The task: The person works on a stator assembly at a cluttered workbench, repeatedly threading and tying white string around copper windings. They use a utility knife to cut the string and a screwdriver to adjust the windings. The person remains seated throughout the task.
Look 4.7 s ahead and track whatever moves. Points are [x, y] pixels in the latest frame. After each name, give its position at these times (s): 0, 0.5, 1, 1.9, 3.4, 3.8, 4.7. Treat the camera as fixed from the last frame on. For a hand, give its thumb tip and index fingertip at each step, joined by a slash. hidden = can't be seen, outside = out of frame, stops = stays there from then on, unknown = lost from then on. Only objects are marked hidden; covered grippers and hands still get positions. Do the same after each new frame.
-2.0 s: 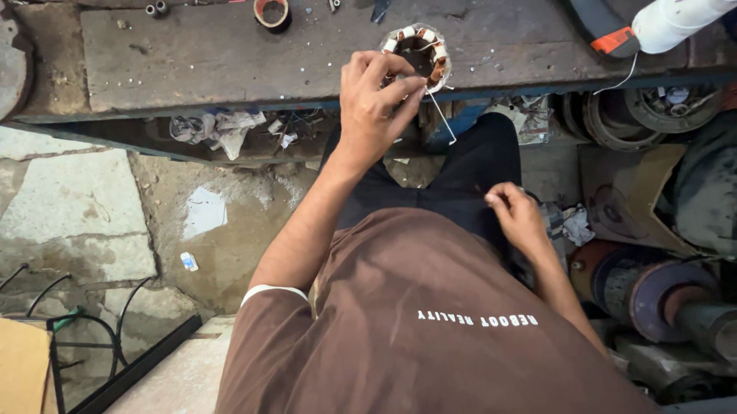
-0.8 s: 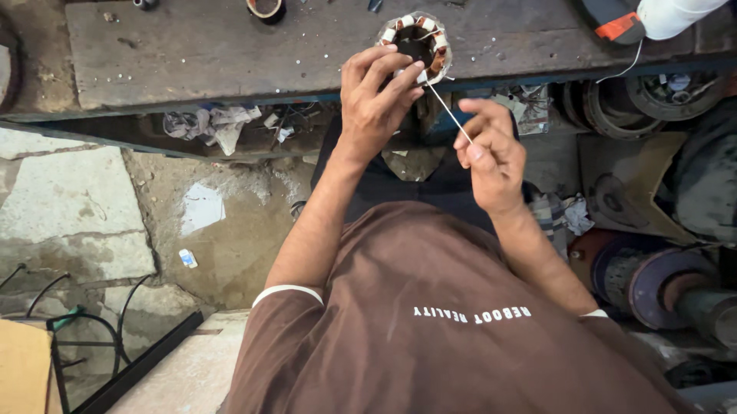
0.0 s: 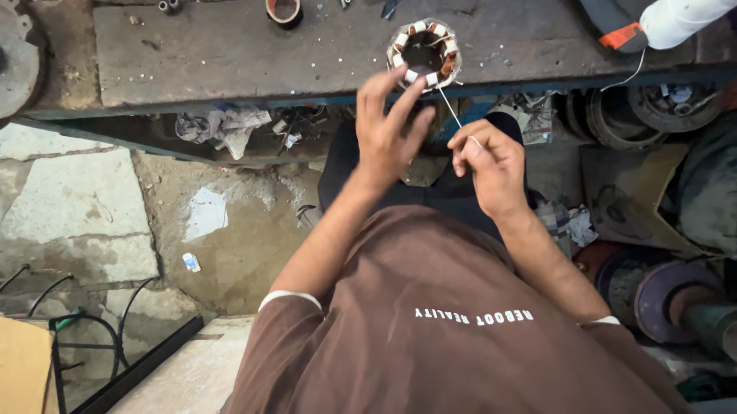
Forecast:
white lacing string: [451, 109] [457, 117] [465, 117] [452, 120] [445, 97] [429, 104] [462, 95]
thin copper wire needle: [450, 187] [453, 163] [465, 147] [438, 170] hidden hidden [502, 86]
left hand: [428, 113]/[419, 84] [444, 184]/[450, 177] [428, 162]/[434, 159] [433, 176]/[434, 171] [377, 31]/[365, 34] [425, 119]/[421, 114] [391, 62]/[383, 65]
right hand: [473, 145]/[467, 158] [465, 155]/[460, 148] [437, 166]/[427, 151] [439, 174]/[437, 168] [434, 117]/[447, 95] [417, 149]/[411, 143] [514, 29]/[513, 19]

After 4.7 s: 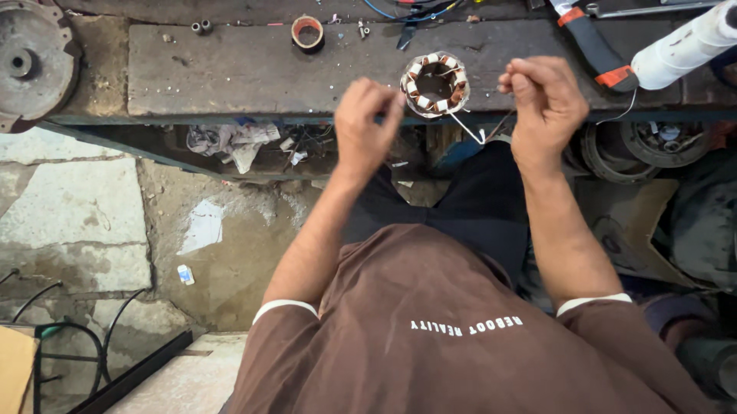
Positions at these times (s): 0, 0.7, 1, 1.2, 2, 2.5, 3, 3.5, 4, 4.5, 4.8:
white lacing string: [465, 129] [460, 112] [466, 106] [472, 103] [478, 98] [486, 97] [484, 93] [463, 111] [454, 99] [434, 116] [422, 125]
thin copper wire needle: [502, 122] [484, 92] [485, 82] [486, 77] [490, 53] [488, 31] [473, 40] [429, 76] [440, 78] [440, 83] [423, 101]
left hand: [400, 96]/[392, 98] [382, 64]/[372, 69] stops
right hand: [514, 73]/[513, 64] [486, 42]/[485, 36] [493, 37]/[491, 31] [494, 33]/[491, 26] [469, 35]/[466, 31] [478, 28]/[471, 27] [465, 31]/[460, 30] [434, 64]/[439, 55] [444, 55]/[443, 49] [442, 56]/[437, 49] [435, 68]/[428, 60]

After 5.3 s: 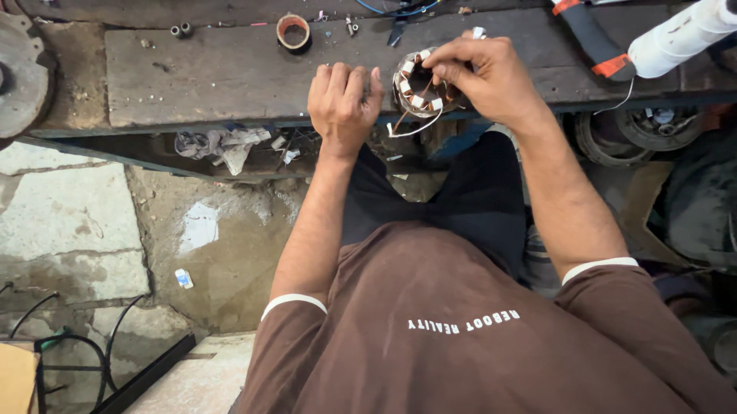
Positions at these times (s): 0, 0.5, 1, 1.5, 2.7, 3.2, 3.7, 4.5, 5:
white lacing string: [417, 130] [395, 112] [424, 139] [430, 130] [433, 102] [432, 122] [452, 113] [429, 134] [426, 134]
thin copper wire needle: [416, 101] [390, 85] [422, 92] [426, 90] hidden hidden [545, 144] hidden hidden
left hand: [374, 69]/[364, 74] [375, 68]/[365, 72] [439, 131]/[434, 115] [444, 130]/[433, 102] [425, 93]/[426, 82] [434, 108]/[435, 96] stops
right hand: [436, 70]/[427, 63] [435, 77]/[430, 65] [437, 81]/[430, 69] [436, 110]/[447, 114] [485, 172]/[483, 178] [461, 193]/[465, 200] [520, 134]/[558, 100] [427, 142]/[432, 123] [425, 150]/[425, 142]

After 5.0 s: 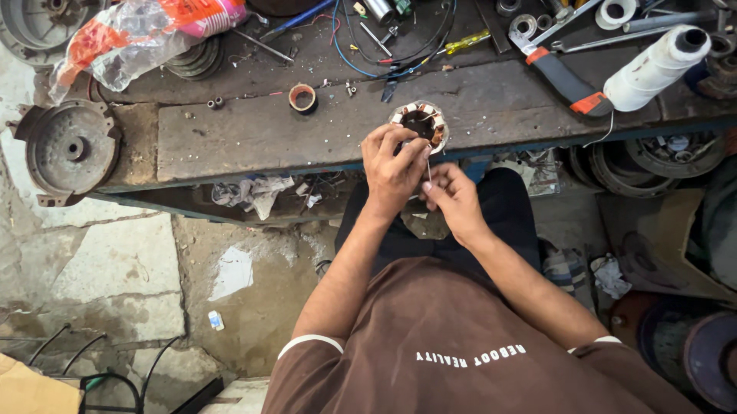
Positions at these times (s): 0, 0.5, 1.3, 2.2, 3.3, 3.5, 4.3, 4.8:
white lacing string: [428, 170] [443, 167] [438, 161] [452, 167] [431, 182] [443, 177] [449, 155] [457, 174]
thin copper wire needle: hidden hidden hidden hidden [463, 189] [485, 193] [492, 145] [451, 119]
left hand: [427, 150]/[424, 142] [426, 158]/[418, 137] [426, 156]/[422, 140] [463, 203]/[466, 178] outside/[491, 404] [428, 380]/[448, 367] [367, 115]/[362, 114] [367, 114]/[361, 118]
right hand: [428, 185]/[428, 178] [459, 184]/[446, 192] [464, 166]/[458, 186] [497, 199]/[479, 205] [514, 199]/[507, 196] [513, 206]/[513, 197] [514, 131]/[517, 125] [460, 120]/[459, 116]

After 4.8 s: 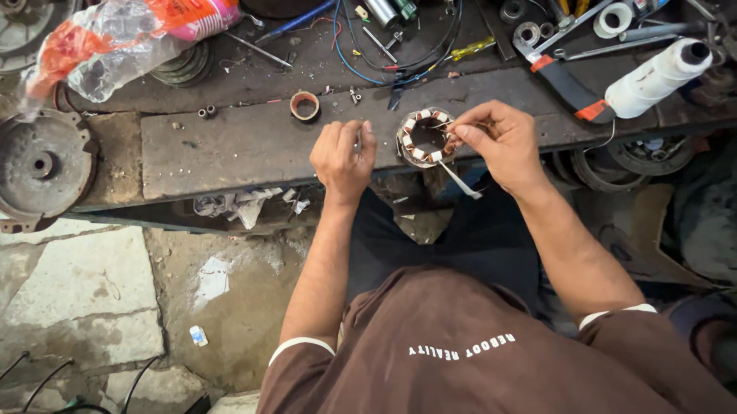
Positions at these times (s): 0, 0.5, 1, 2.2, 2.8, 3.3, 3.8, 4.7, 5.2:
white lacing string: [458, 181] [461, 174] [442, 168] [461, 161] [462, 170] [465, 166] [462, 167] [456, 159] [460, 157]
thin copper wire needle: [451, 125] [438, 128] [426, 131] [420, 138] [422, 139] [418, 144] [423, 148] hidden hidden
left hand: [366, 122]/[361, 126] [366, 121]/[362, 127] [368, 122]/[360, 122] [372, 123]/[361, 121] [371, 123]/[361, 121] [371, 125]/[361, 124] [435, 162]/[422, 161] [430, 169]/[426, 169] [435, 176]/[432, 174]
right hand: [460, 126]/[459, 122] [445, 134]/[441, 127] [441, 129]/[431, 119] [429, 133]/[425, 125] [426, 134]/[426, 131] [428, 143]/[425, 138] [432, 144]/[429, 139] [471, 148]/[465, 153] [475, 111]/[485, 128]

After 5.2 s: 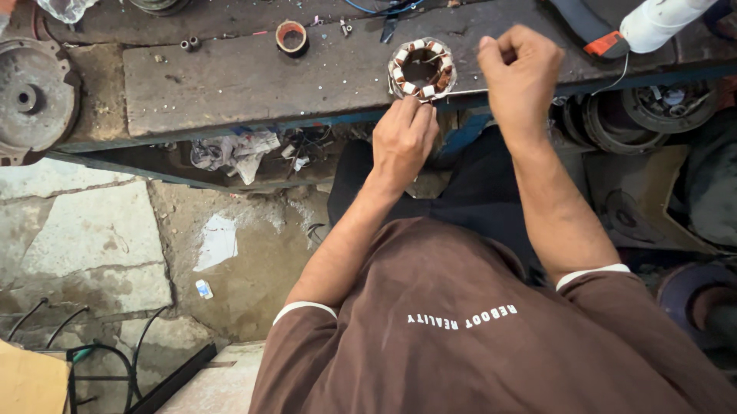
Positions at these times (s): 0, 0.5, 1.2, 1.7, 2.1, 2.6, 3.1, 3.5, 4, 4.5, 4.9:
white lacing string: [463, 93] [459, 85] [435, 112] [435, 112] [435, 112] [438, 113] [437, 110] [434, 109] [431, 112] [431, 111] [426, 105]
thin copper wire needle: hidden hidden hidden hidden hidden [446, 184] [450, 184] [457, 189] [461, 196] [498, 157] hidden
left hand: [434, 116]/[431, 113] [437, 138]/[433, 140] [442, 212]/[438, 207] [442, 216]/[443, 210] [422, 112]/[416, 86] [431, 106]/[426, 72] [426, 106]/[420, 68] [423, 105]/[416, 66] [433, 130]/[433, 119] [434, 127]/[436, 125] [408, 136]/[395, 122]
right hand: [483, 40]/[493, 61] [464, 51]/[469, 46] [441, 61]/[447, 55] [429, 160]/[418, 165] [467, 140]/[458, 153] [464, 115]/[465, 142] [464, 116]/[463, 140] [466, 123]/[459, 143] [456, 157]/[449, 171] [507, 131]/[498, 131] [480, 157]/[475, 159]

